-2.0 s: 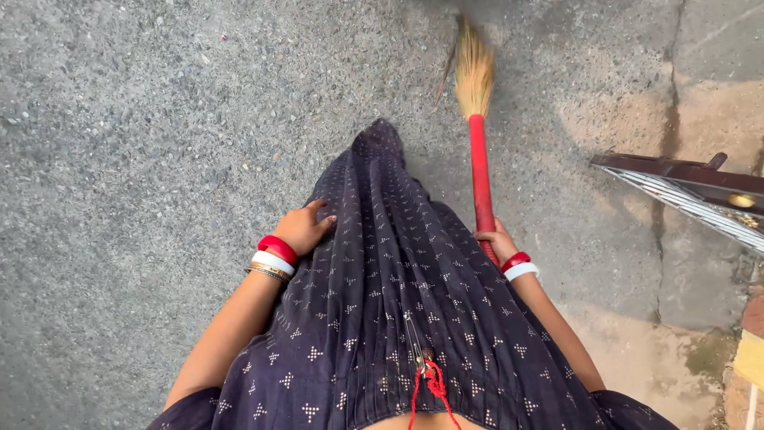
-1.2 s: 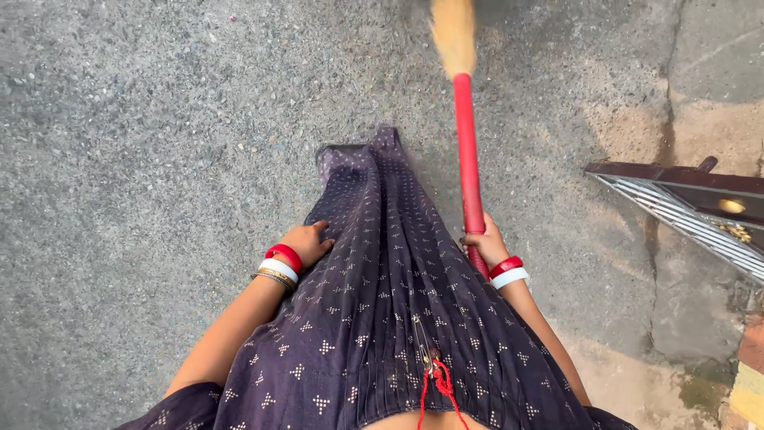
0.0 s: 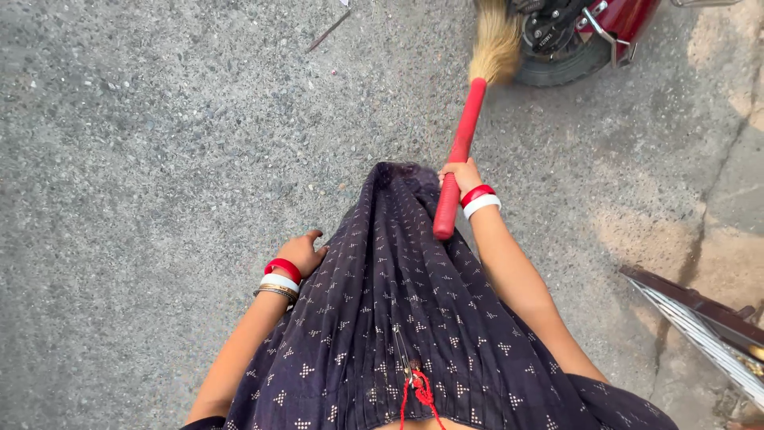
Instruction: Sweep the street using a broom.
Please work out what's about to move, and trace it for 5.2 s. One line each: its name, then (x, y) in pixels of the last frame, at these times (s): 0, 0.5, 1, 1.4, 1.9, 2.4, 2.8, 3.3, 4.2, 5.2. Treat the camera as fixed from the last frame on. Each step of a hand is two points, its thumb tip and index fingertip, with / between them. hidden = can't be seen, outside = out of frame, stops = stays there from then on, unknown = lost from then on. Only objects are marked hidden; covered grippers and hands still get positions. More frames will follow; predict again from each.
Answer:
grass broom with red handle: (473, 105) (467, 25) outside outside (313, 63) outside (245, 77) outside outside outside
left hand: (327, 249)/(319, 233) (337, 221)/(328, 210) (351, 164)/(341, 160) (381, 34)/(374, 58) (235, 89)/(245, 79) (260, 46)/(240, 31) (150, 111)/(161, 98) (214, 19)/(200, 10) outside outside
right hand: (445, 170)/(451, 162) (454, 133)/(466, 105) (395, 65)/(404, 53) (370, 46)/(385, 36) (387, 28)/(379, 31) (382, 46)/(372, 49) (353, 7)/(347, 15) outside/(350, 10) outside outside

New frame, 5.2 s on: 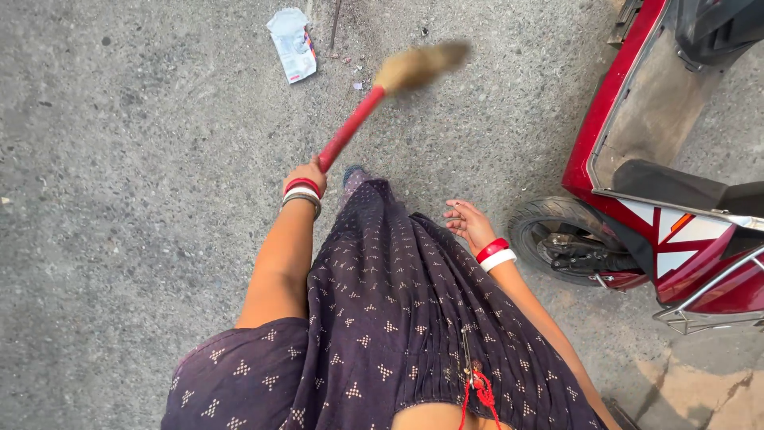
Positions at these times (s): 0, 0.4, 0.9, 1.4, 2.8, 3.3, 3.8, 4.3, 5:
grass broom with red handle: (365, 107) (397, 45) (467, 134) outside outside outside outside outside outside
left hand: (325, 173)/(313, 155) (355, 168)/(338, 140) (424, 126)/(415, 126) (433, 47)/(415, 48) outside outside outside (597, 35)/(576, 54) (598, 27)/(580, 47)
right hand: (458, 205)/(449, 203) (445, 179)/(434, 179) (521, 128)/(508, 129) (593, 84)/(579, 88) outside outside outside outside outside

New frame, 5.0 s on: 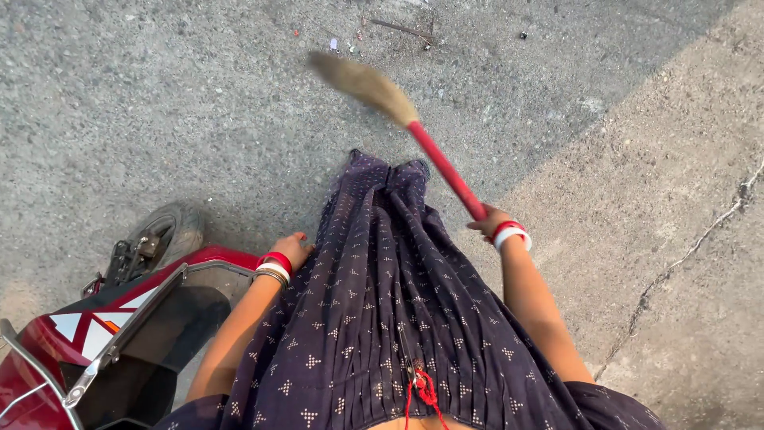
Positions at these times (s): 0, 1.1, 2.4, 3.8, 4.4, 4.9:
grass broom with red handle: (427, 145) (345, 117) (338, 93) outside outside outside
small blue scrap: outside outside outside outside outside (750, 36)
left hand: (313, 247)/(304, 237) (332, 245)/(322, 235) (333, 215)/(324, 205) (315, 93)/(308, 84) (377, 30)/(365, 25) outside
right hand: (466, 227)/(480, 205) (422, 196)/(425, 170) (415, 166)/(421, 136) (425, 71)/(427, 47) (604, 46)/(602, 56) outside

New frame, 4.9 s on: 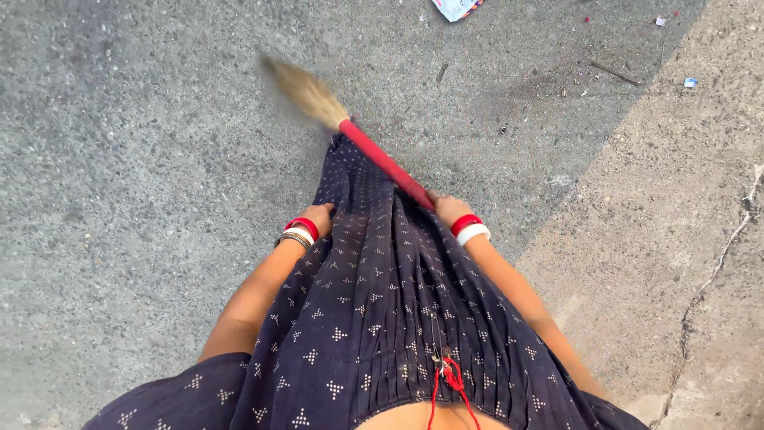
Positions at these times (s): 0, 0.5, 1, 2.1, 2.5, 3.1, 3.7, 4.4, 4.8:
grass broom with red handle: (362, 141) (457, 89) (439, 31) outside (584, 0) outside outside outside outside
printed white wrapper: (457, 7) outside outside hidden hidden hidden hidden hidden hidden
left hand: (332, 220)/(334, 207) (265, 162)/(261, 153) (285, 125)/(284, 118) (397, 7)/outside outside outside outside outside outside
right hand: (433, 204)/(429, 193) (442, 166)/(459, 160) (437, 162)/(459, 147) (537, 109)/(561, 93) (534, 85)/(557, 84) outside outside outside outside

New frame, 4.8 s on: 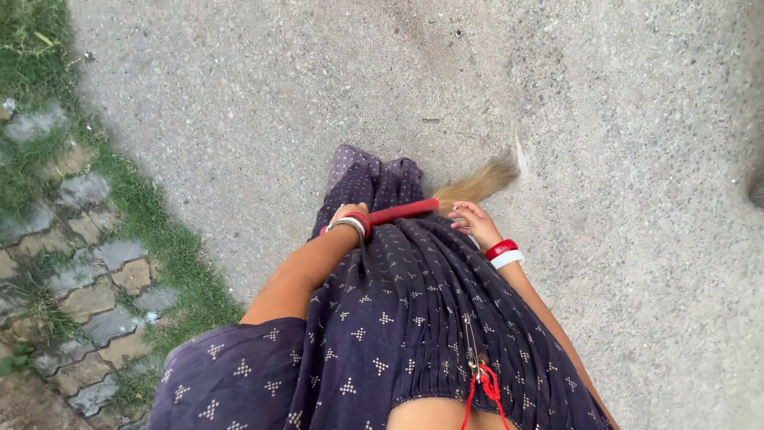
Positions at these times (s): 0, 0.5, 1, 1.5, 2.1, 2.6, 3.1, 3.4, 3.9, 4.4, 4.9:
grass broom with red handle: (412, 209) (397, 164) outside (421, 143) (349, 19) (460, 57) outside outside (363, 39) outside outside
left hand: (363, 221)/(359, 210) (328, 174)/(328, 170) (271, 115)/(256, 116) (348, 158)/(342, 160) (320, 109)/(304, 95) (375, 118)/(376, 95) (329, 36)/(326, 31) outside (280, 63)/(289, 57) outside (361, 35)/(369, 19)
right hand: (459, 207)/(454, 204) (433, 192)/(431, 186) (422, 178)/(421, 172) (430, 156)/(430, 150) (502, 133)/(499, 130) (488, 108)/(482, 106) (477, 95)/(475, 95) (456, 63)/(457, 62) (446, 42)/(452, 38) (453, 54)/(458, 52) (477, 24)/(478, 19)

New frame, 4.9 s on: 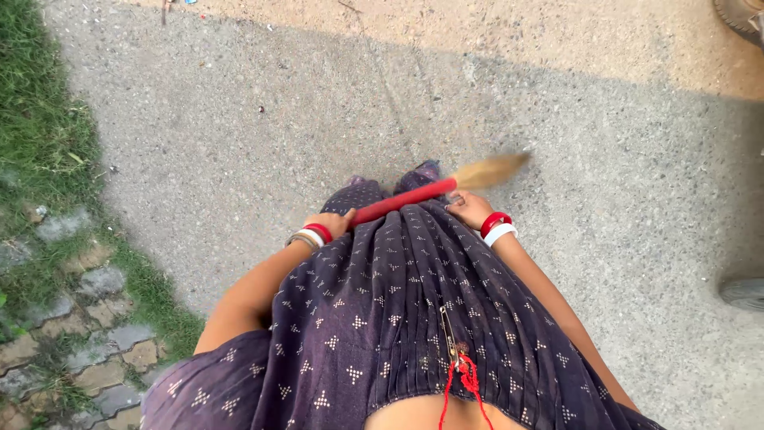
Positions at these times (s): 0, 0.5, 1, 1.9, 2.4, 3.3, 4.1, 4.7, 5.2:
grass broom with red handle: (424, 192) (331, 100) (456, 57) (408, 18) (470, 68) (378, 127) (344, 119) (388, 20) (484, 107)
left hand: (346, 224)/(355, 205) (313, 194)/(298, 181) (407, 171)/(396, 143) (327, 141)/(321, 123) (307, 168)/(302, 151) (299, 232)/(300, 220) (249, 171)/(249, 162) (284, 118)/(286, 110) (290, 119)/(288, 111)
right hand: (448, 207)/(451, 197) (497, 203)/(499, 196) (457, 143)/(451, 145) (415, 107)/(420, 94) (455, 164)/(464, 144) (402, 242)/(400, 202) (352, 197)/(365, 183) (385, 139)/(393, 117) (455, 148)/(457, 150)

